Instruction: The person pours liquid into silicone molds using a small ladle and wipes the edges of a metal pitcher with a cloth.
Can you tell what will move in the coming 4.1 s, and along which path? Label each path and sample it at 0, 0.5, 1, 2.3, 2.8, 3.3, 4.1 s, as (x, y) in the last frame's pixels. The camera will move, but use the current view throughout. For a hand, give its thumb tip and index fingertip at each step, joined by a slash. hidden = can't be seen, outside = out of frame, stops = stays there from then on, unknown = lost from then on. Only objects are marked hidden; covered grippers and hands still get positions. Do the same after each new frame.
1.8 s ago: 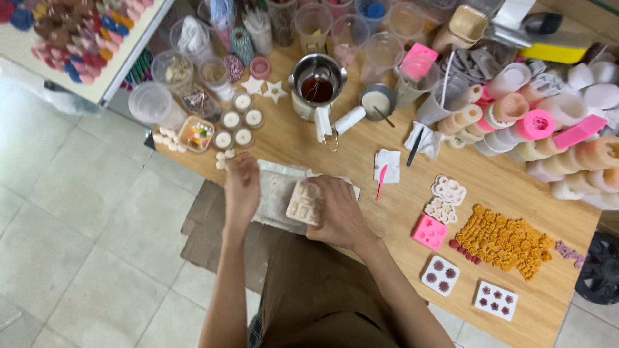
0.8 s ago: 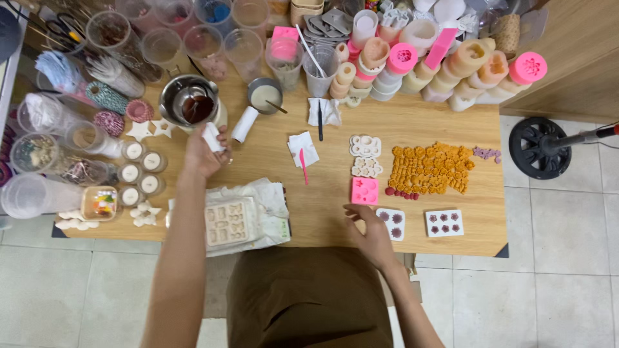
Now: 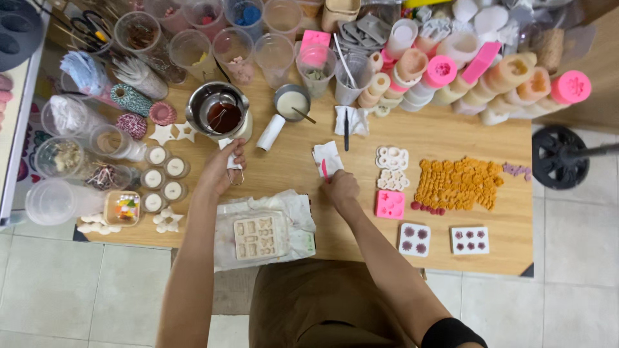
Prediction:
metal pitcher with white handle: (218, 110) (217, 104) (214, 109) (257, 186) (282, 187) (286, 200) (297, 200)
small metal ladle: (220, 116) (218, 110) (213, 118) (270, 202) (299, 204) (299, 199) (315, 199)
white tissue cloth: (327, 158) (327, 158) (325, 170) (320, 175) (325, 229) (344, 195) (367, 178)
thin pink spatula tool: (325, 170) (354, 137) (354, 144) stops
left hand: (236, 140)/(243, 142) (228, 136)/(235, 146) (231, 141)/(239, 151) (277, 217)/(283, 233) (304, 221)/(313, 235) (308, 232)/(315, 247) (313, 231)/(318, 245)
right hand: (325, 183)/(332, 182) (360, 143)/(368, 132) (332, 166)/(333, 154) (340, 163)/(336, 144) (354, 213)/(347, 208) (345, 182)/(349, 176) (378, 166)/(380, 164)

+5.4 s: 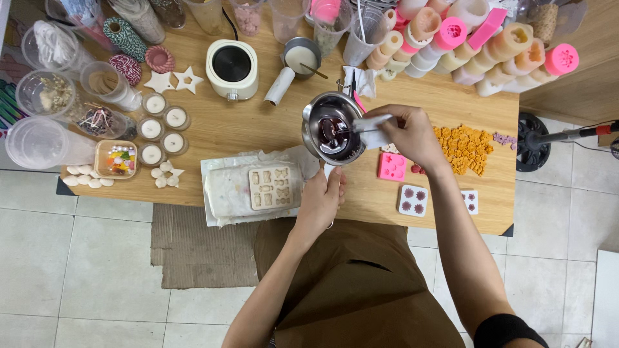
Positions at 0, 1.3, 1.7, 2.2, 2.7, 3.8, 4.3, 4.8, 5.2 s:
metal pitcher with white handle: (334, 129) (320, 124) (316, 121) (303, 117) stops
small metal ladle: (340, 131) (314, 125) (309, 118) (302, 122) hidden (301, 134) (309, 129) (301, 128) (302, 141)
white tissue cloth: (373, 130) (336, 105) (331, 100) (311, 118) (310, 118) (308, 111) (306, 107) (306, 100) (305, 117)
left hand: (339, 169)/(342, 186) (328, 163)/(335, 180) (323, 162)/(328, 178) (315, 160)/(322, 172) (319, 159)/(326, 171) stops
right hand: (383, 126)/(369, 116) (334, 109)/(338, 103) (331, 103)/(325, 96) (317, 122)/(320, 109) (314, 124)/(312, 106) (309, 116)/(327, 116) (309, 108)/(324, 109) (307, 102)/(326, 106) (308, 123)/(329, 123)

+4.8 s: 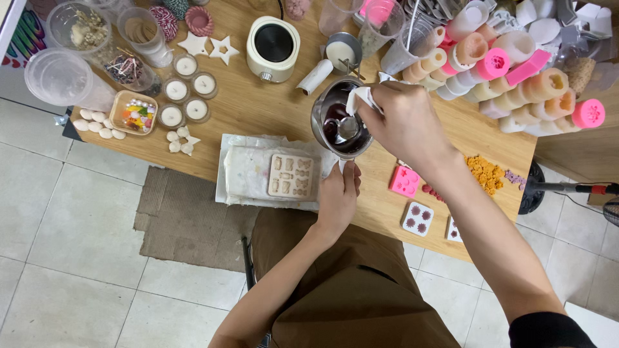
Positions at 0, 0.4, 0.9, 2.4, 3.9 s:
metal pitcher with white handle: (342, 117) (341, 117) (340, 118) (352, 121) (362, 127)
small metal ladle: (348, 127) (346, 139) (345, 141) (365, 127) (382, 144)
white tissue cloth: (360, 100) (355, 116) (359, 125) (393, 119) (410, 141)
left hand: (351, 161)/(356, 178) (350, 161)/(356, 178) (349, 160)/(355, 176) (355, 163)/(358, 183) (362, 167)/(365, 188)
right hand: (361, 102)/(378, 109) (357, 122)/(377, 127) (363, 129)/(363, 119) (397, 123)/(395, 109) (417, 149)/(413, 130)

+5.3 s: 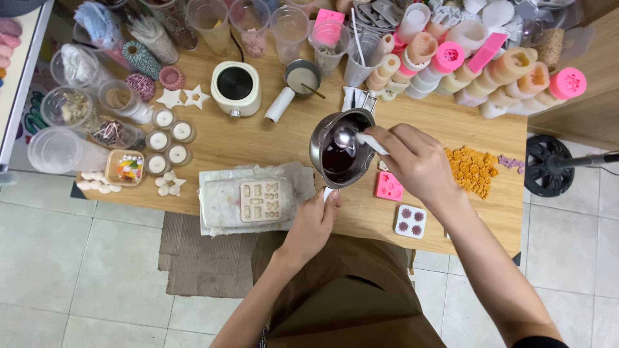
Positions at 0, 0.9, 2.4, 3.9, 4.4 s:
metal pitcher with white handle: (342, 147) (268, 153) (216, 175) (206, 186) (206, 186)
small metal ladle: (346, 137) (264, 151) (239, 167) (254, 164) (254, 160)
white tissue cloth: (370, 143) (282, 138) (261, 142) (275, 156) (280, 143)
left hand: (335, 194)/(336, 205) (275, 196)/(281, 209) (233, 218)/(245, 229) (226, 224)/(240, 235) (227, 226)/(241, 238)
right hand: (381, 151)/(371, 130) (288, 140)/(275, 128) (259, 141)/(261, 138) (277, 154)/(269, 148) (281, 142)/(274, 136)

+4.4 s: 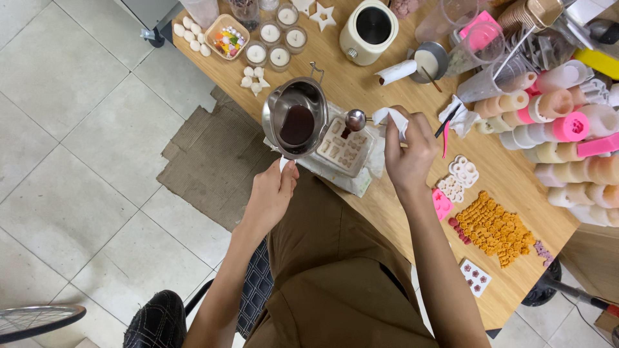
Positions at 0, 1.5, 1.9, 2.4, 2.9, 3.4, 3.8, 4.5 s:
metal pitcher with white handle: (295, 117) (290, 117) (290, 117) (303, 118) (316, 122) (318, 118) (296, 117) (257, 100)
small metal ladle: (357, 120) (345, 119) (343, 123) (327, 110) (326, 115) (327, 113) (322, 111) (336, 120)
white tissue cloth: (392, 119) (362, 138) (353, 147) (369, 112) (347, 121) (358, 107) (359, 101) (373, 115)
left hand: (291, 162)/(292, 181) (286, 161)/(289, 178) (286, 161)/(289, 179) (296, 165)/(296, 182) (307, 168)/(304, 186) (303, 165)/(302, 184) (284, 164)/(282, 184) (259, 157)/(264, 182)
right hand: (392, 119)/(392, 109) (362, 138)/(362, 125) (361, 149)/(354, 135) (373, 112)/(371, 99) (348, 123)/(347, 107) (357, 107)/(360, 94) (359, 101)/(362, 97) (372, 113)/(370, 104)

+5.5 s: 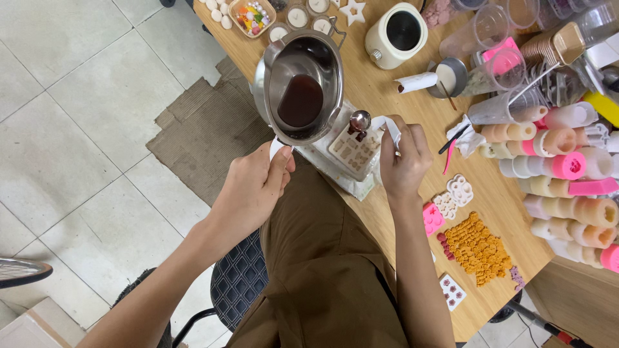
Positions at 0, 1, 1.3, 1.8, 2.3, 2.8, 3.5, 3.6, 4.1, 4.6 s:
metal pitcher with white handle: (300, 88) (303, 91) (306, 93) (308, 94) (308, 96) (307, 98) (307, 105) (311, 110) (343, 137) (348, 143)
small metal ladle: (362, 121) (387, 133) (389, 136) (389, 137) (388, 136) (384, 136) (393, 128) (398, 124) (358, 126) (356, 130)
white tissue cloth: (388, 128) (425, 142) (419, 147) (408, 154) (397, 162) (385, 170) (420, 159) (441, 156) (386, 144) (389, 143)
left hand: (289, 148)/(286, 175) (291, 148)/(290, 178) (295, 149)/(292, 179) (296, 150)/(293, 180) (296, 152)/(293, 181) (294, 153)/(292, 183) (295, 160)/(291, 186) (300, 163)/(293, 187) (321, 186)/(313, 205) (325, 190)/(319, 209)
right hand: (390, 129)/(390, 117) (427, 139)/(428, 134) (422, 146)/(423, 137) (413, 153)/(414, 144) (400, 158)/(403, 149) (396, 176)/(389, 155) (425, 156)/(424, 146) (446, 150)/(443, 139) (391, 142)/(392, 127) (394, 141)/(394, 127)

